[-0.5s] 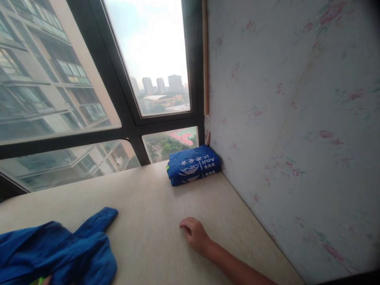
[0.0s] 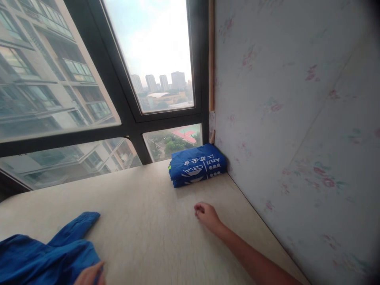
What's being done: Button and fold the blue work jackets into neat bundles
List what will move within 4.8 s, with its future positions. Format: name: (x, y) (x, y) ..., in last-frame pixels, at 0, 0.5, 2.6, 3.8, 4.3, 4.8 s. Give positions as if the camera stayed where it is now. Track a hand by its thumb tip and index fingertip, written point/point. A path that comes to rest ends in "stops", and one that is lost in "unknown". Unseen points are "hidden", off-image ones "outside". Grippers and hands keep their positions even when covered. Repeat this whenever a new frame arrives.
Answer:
dark blue work jacket with neon stripes: (197, 162) (194, 164) outside outside (164, 269) (175, 255)
right hand: (200, 212)/(193, 209) (202, 165)/(199, 164) (236, 201)/(232, 197) (205, 264)/(201, 246) (222, 194)/(220, 193) (228, 231)/(223, 220)

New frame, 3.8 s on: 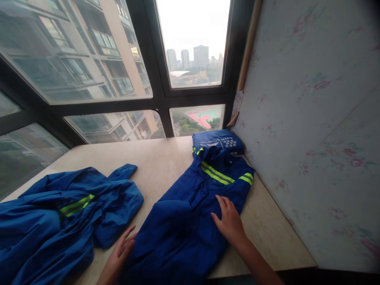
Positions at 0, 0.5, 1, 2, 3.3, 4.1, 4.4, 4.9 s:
dark blue work jacket with neon stripes: (190, 214) (190, 198) (199, 191) (209, 201) (211, 207) stops
right hand: (215, 209)/(213, 198) (238, 163)/(235, 163) (238, 190)/(235, 183) (238, 214)/(228, 209) (189, 236)/(187, 240) (190, 242)/(187, 244) (189, 237)/(186, 240) (191, 234)/(189, 237)

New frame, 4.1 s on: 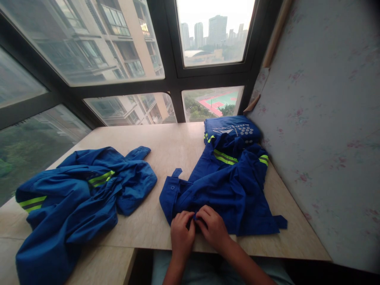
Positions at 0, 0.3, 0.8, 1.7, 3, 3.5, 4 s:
left hand: (190, 220)/(195, 216) (192, 220)/(197, 218) (193, 220)/(197, 218) (192, 229)/(201, 220) (200, 209)/(205, 207) (187, 228)/(197, 219) (213, 206)/(215, 203)
right hand: (198, 220)/(196, 221) (198, 216)/(195, 218) (200, 213)/(198, 215) (218, 213)/(211, 207) (216, 196)/(211, 195) (253, 208)/(249, 201) (222, 200)/(217, 203)

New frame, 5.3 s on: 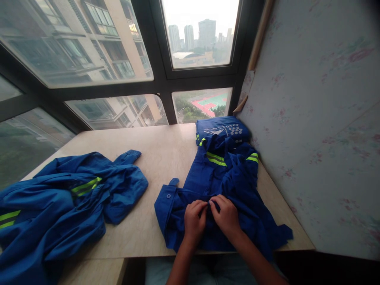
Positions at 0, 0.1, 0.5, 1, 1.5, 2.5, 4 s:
dark blue work jacket with neon stripes: (218, 198) (218, 199) (218, 200) (214, 203) (216, 205) (215, 207) (212, 211)
left hand: (205, 207)/(210, 206) (205, 207)/(209, 206) (203, 206)/(207, 205) (189, 210)/(195, 207) (213, 205)/(222, 200) (211, 196)/(217, 193) (200, 193)/(207, 182)
right hand: (212, 201)/(209, 203) (212, 202)/(209, 204) (212, 204)/(209, 207) (255, 184)/(252, 183) (224, 194)/(218, 188) (220, 197)/(215, 195) (236, 185)/(230, 178)

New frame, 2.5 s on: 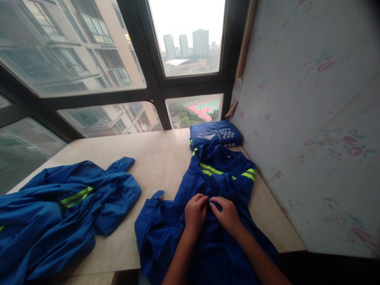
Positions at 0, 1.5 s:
left hand: (205, 201)/(210, 198) (192, 199)/(198, 188)
right hand: (213, 202)/(208, 201) (227, 189)/(221, 183)

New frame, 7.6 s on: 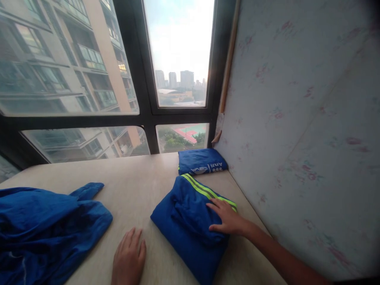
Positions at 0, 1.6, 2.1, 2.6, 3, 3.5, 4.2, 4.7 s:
blue work jacket with white logo and neon stripes: (195, 222) (188, 222) (185, 211) (188, 215) (192, 217) (198, 226) (204, 230) (202, 233)
left hand: (142, 242)/(142, 231) (180, 225)/(177, 211) unknown
right hand: (210, 227)/(207, 203) (216, 200)/(215, 197) (224, 146)/(226, 139) (176, 249)/(171, 237) (214, 235)/(206, 236) (251, 250)/(244, 252) outside/(214, 282) (218, 268)/(214, 265)

